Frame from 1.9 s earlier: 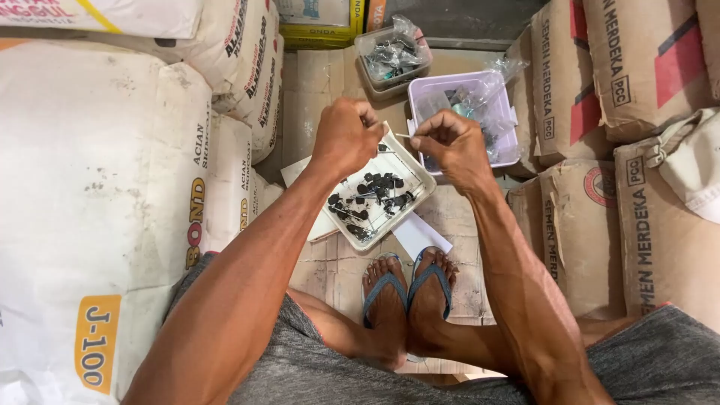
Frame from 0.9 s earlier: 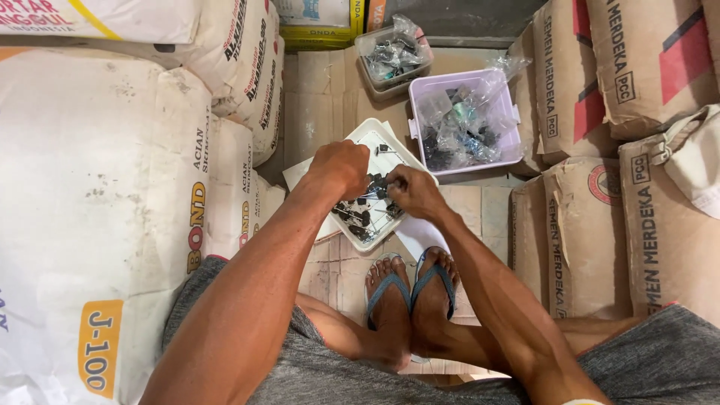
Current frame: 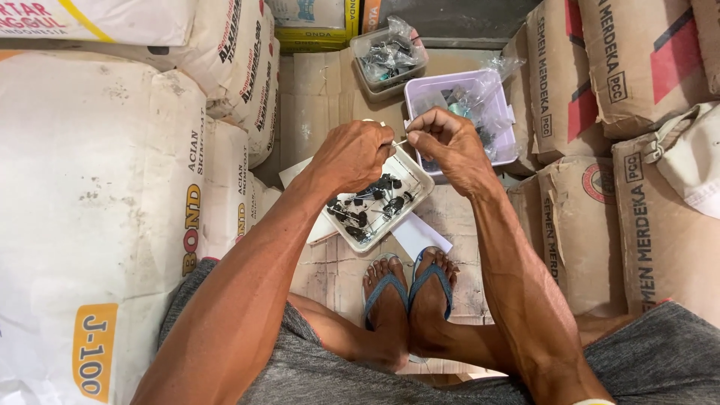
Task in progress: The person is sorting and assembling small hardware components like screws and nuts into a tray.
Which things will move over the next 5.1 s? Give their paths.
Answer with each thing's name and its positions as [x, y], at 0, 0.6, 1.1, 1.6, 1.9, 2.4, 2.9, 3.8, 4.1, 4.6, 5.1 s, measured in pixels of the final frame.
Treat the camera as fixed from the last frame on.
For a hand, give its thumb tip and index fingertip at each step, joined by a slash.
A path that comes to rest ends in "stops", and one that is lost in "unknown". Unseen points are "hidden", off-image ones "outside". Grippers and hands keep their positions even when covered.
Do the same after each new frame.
metal nail with black washer: hidden hidden hidden hidden hidden hidden hidden hidden hidden [387, 194] [394, 153]
left hand: [387, 147]/[385, 157] [378, 156]/[380, 164] [406, 136]/[398, 136] [372, 174]/[367, 176] [367, 171]/[358, 171] [377, 169]/[378, 172] [373, 163]/[374, 172] [373, 177]/[367, 171] [374, 195]/[366, 189] [367, 191]/[365, 186] [376, 157]/[381, 167]
right hand: [408, 136]/[410, 130] [394, 151]/[390, 145] [385, 146]/[392, 136] [389, 207]/[385, 205] [395, 209]/[389, 202] [405, 167]/[394, 161] [389, 160]/[387, 148] [391, 177]/[385, 174] [391, 205]/[386, 207] [387, 191]/[385, 193] [405, 150]/[400, 142]

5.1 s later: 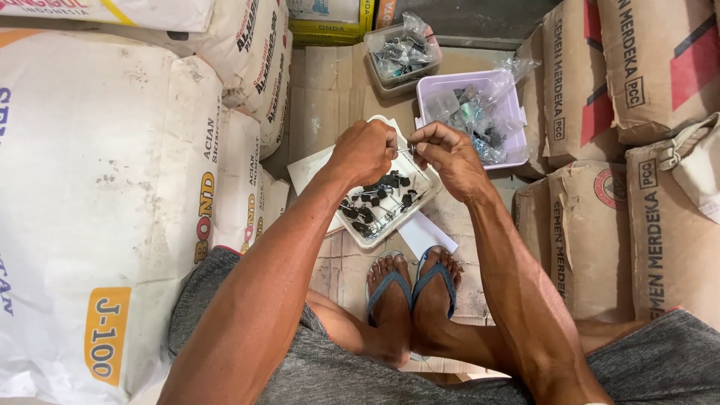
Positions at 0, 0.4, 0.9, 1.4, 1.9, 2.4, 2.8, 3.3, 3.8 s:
metal nail with black washer: hidden hidden hidden hidden hidden [421, 144] [410, 142] stops
left hand: [388, 152]/[393, 162] [388, 161]/[392, 165] [410, 153]/[399, 147] [386, 174]/[370, 169] [368, 190]/[370, 186] [411, 149]/[400, 145] [395, 147]/[390, 154] [390, 150]/[389, 158] [414, 146]/[401, 151]
right hand: [417, 147]/[412, 138] [400, 163]/[400, 150] [400, 153]/[405, 144] [408, 194]/[404, 189] [413, 199]/[409, 193] [438, 147]/[426, 141] [422, 144]/[417, 132] [405, 151]/[408, 138] [409, 149]/[408, 143]

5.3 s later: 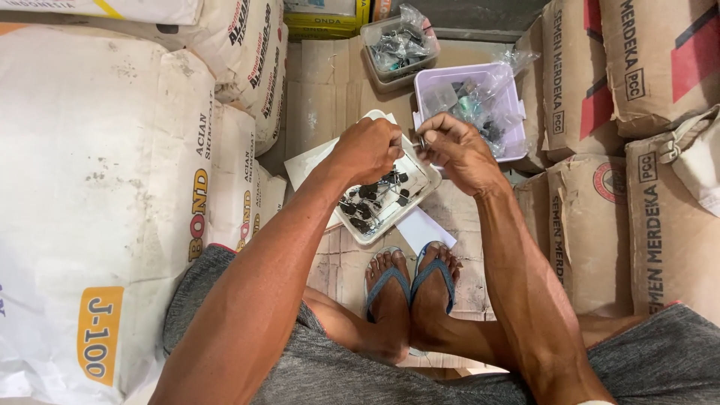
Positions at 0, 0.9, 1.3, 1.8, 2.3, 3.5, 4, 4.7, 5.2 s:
metal nail with black washer: [417, 142] [443, 124] [418, 128] [413, 125] hidden hidden hidden hidden hidden
left hand: [394, 150]/[393, 161] [425, 119]/[433, 133] [411, 126]/[419, 138] [409, 122]/[409, 127] [399, 179]/[388, 175] [386, 198]/[386, 203] [403, 179]/[396, 183] [376, 155]/[373, 152] [378, 156]/[373, 152]
right hand: [425, 135]/[419, 130] [453, 117]/[453, 101] [410, 140]/[408, 122] [404, 135]/[399, 117] [407, 195]/[404, 194] [404, 194]/[399, 192] [401, 176]/[392, 169] [398, 192]/[392, 189] [411, 187]/[406, 183]

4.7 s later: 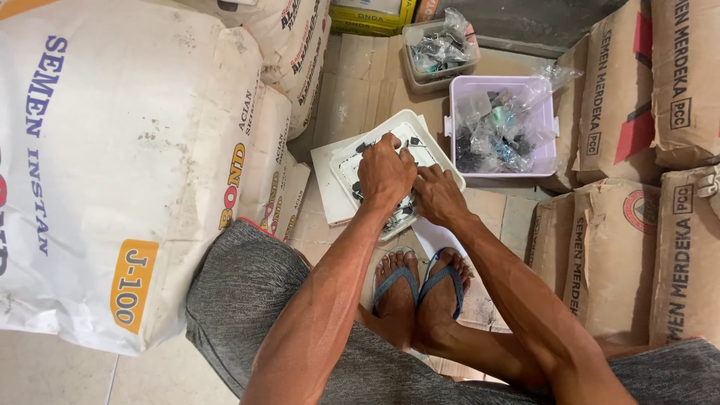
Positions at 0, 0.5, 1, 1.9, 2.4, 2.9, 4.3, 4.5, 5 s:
left hand: [404, 151]/[400, 149] [406, 152]/[400, 148] [404, 151]/[399, 148] [403, 153]/[397, 149] [414, 171]/[421, 172] [409, 166]/[415, 168] [408, 189]/[398, 183] [397, 180]/[390, 182] [411, 182]/[405, 181]
right hand: [419, 192]/[412, 188] [432, 189]/[428, 185] [414, 198]/[410, 196] [407, 206]/[404, 205] [434, 162]/[432, 152] [435, 161]/[433, 153] [424, 192]/[424, 189] [431, 193]/[430, 183] [437, 188]/[439, 183]

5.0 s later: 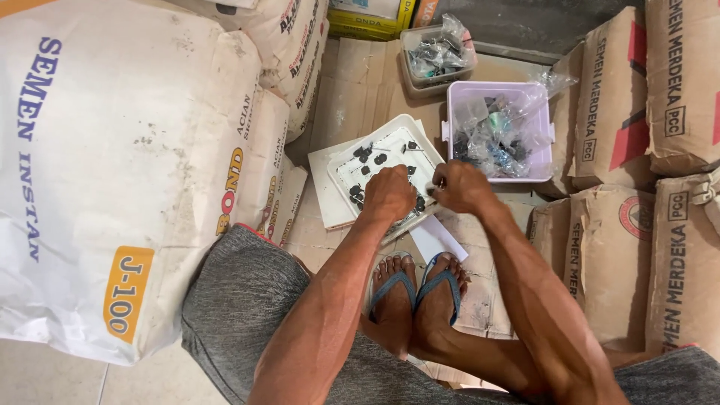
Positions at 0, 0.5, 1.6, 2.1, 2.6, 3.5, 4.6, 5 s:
metal nail with black washer: [434, 186] [431, 163] [424, 170] hidden hidden hidden hidden hidden
metal nail with black washer: hidden hidden hidden hidden hidden [488, 127] [433, 134] [452, 126]
left hand: [411, 189]/[404, 188] [412, 182]/[417, 180] [427, 168]/[425, 177] [412, 184]/[399, 185] [408, 97]/[406, 89] [492, 131]/[490, 126] [422, 132]/[424, 145] [462, 120]/[448, 121]
right hand: [436, 195]/[438, 190] [440, 167]/[439, 153] [423, 176]/[421, 168] [433, 180]/[426, 179] [420, 187]/[418, 180] [446, 132]/[458, 124] [436, 142]/[442, 126] [448, 131]/[450, 123]

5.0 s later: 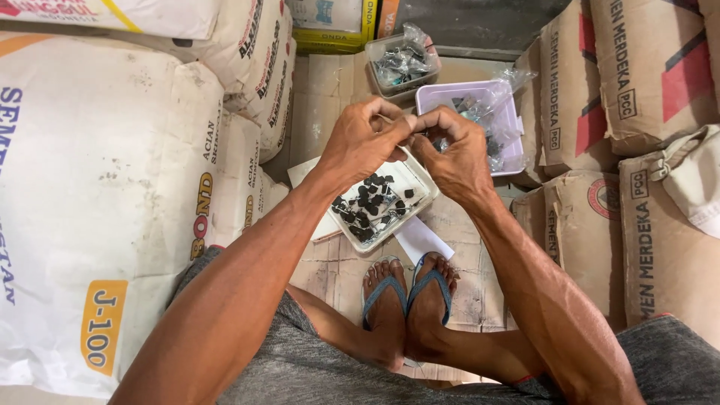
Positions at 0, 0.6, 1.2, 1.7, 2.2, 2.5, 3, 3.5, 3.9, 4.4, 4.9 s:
metal nail with black washer: hidden hidden hidden hidden [410, 126] [408, 128] [392, 134] hidden hidden hidden hidden
left hand: [418, 124]/[408, 126] [388, 154]/[376, 154] [364, 149]/[356, 149] [353, 155]/[346, 153] [413, 107]/[410, 103] [411, 112]/[406, 117] [390, 141]/[389, 145] [387, 174]/[388, 180] [361, 185]/[364, 185] [368, 186]/[371, 176] [367, 199]/[372, 195]
right hand: [410, 135]/[411, 127] [415, 190]/[409, 183] [364, 171]/[365, 163] [365, 162]/[373, 170] [416, 134]/[416, 126] [410, 132]/[412, 128] [417, 129]/[414, 124] [395, 165]/[395, 161] [424, 165]/[425, 166] [385, 208]/[383, 205] [390, 214]/[391, 208]

